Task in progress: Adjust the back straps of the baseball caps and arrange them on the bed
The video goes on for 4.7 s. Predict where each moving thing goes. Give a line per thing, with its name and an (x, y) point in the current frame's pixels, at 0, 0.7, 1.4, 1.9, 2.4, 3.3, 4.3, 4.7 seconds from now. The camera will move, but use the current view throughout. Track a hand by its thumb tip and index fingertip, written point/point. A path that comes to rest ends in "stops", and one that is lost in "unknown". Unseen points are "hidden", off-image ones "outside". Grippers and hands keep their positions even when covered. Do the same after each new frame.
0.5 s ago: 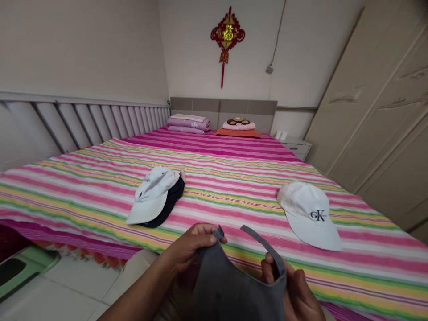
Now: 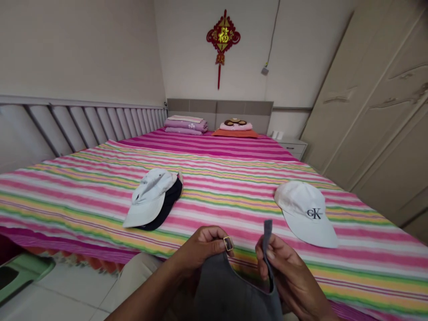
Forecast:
gray Always baseball cap: (234, 295) (231, 297) (229, 304) (227, 306) (229, 309) (235, 307) (238, 316) (238, 318)
left hand: (227, 243)/(229, 245) (231, 250)/(232, 247) (233, 250)/(230, 247) (231, 258)/(229, 256) (233, 258)/(231, 255) (237, 262)/(240, 257) (239, 273)/(243, 271) (240, 276)/(244, 274)
right hand: (266, 246)/(261, 249) (242, 244)/(240, 251) (239, 251)/(240, 258) (237, 256)/(235, 250) (241, 257)/(237, 259) (254, 244)/(250, 249) (242, 267)/(245, 268) (243, 275)/(249, 272)

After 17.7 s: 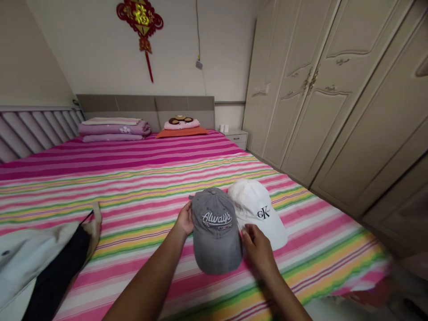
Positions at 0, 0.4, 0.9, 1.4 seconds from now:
left hand: (195, 201)/(203, 200) (200, 230)/(198, 222) (205, 236)/(205, 227) (199, 236)/(196, 226)
right hand: (242, 230)/(243, 231) (239, 252)/(245, 270) (247, 253)/(252, 269) (242, 262)/(248, 275)

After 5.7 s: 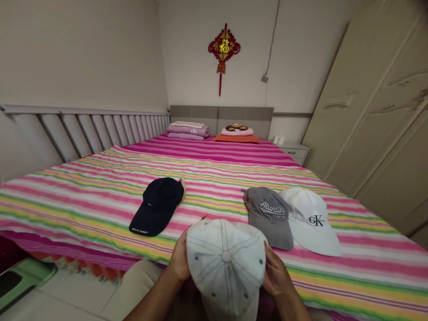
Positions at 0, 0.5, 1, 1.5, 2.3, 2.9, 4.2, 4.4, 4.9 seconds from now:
pale denim baseball cap with brass buckle: (226, 266) (233, 282) (237, 292) (238, 305) (238, 317) (240, 316) (244, 320) stops
right hand: (261, 242)/(253, 238) (270, 267)/(260, 251) (267, 271)/(252, 246) (277, 279)/(267, 283) (258, 250)/(256, 260) (246, 261)/(253, 273) (248, 263)/(253, 272) (248, 264)/(256, 274) (249, 259)/(255, 269)

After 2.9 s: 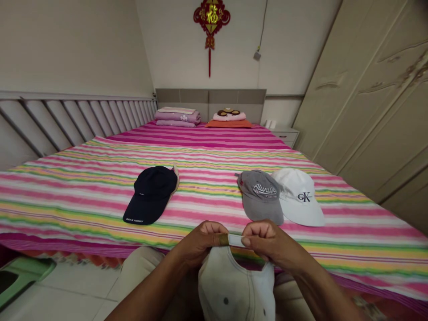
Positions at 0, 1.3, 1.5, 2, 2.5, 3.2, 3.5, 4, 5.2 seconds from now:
pale denim baseball cap with brass buckle: (236, 285) (239, 289) (240, 290) (240, 289) (238, 291) (238, 293) stops
left hand: (229, 237)/(230, 239) (231, 242)/(237, 229) (233, 246)/(240, 231) (233, 245)/(240, 229) (231, 245)/(237, 228) (227, 240)/(224, 217) (229, 243)/(223, 219) (228, 242)/(222, 217) (228, 240)/(224, 235)
right hand: (240, 238)/(247, 248) (242, 239)/(247, 247) (243, 240)/(250, 248) (243, 236)/(249, 244) (236, 240)/(244, 251) (236, 240)/(241, 248) (234, 238)/(238, 248) (236, 238)/(240, 248) (233, 252)/(232, 243)

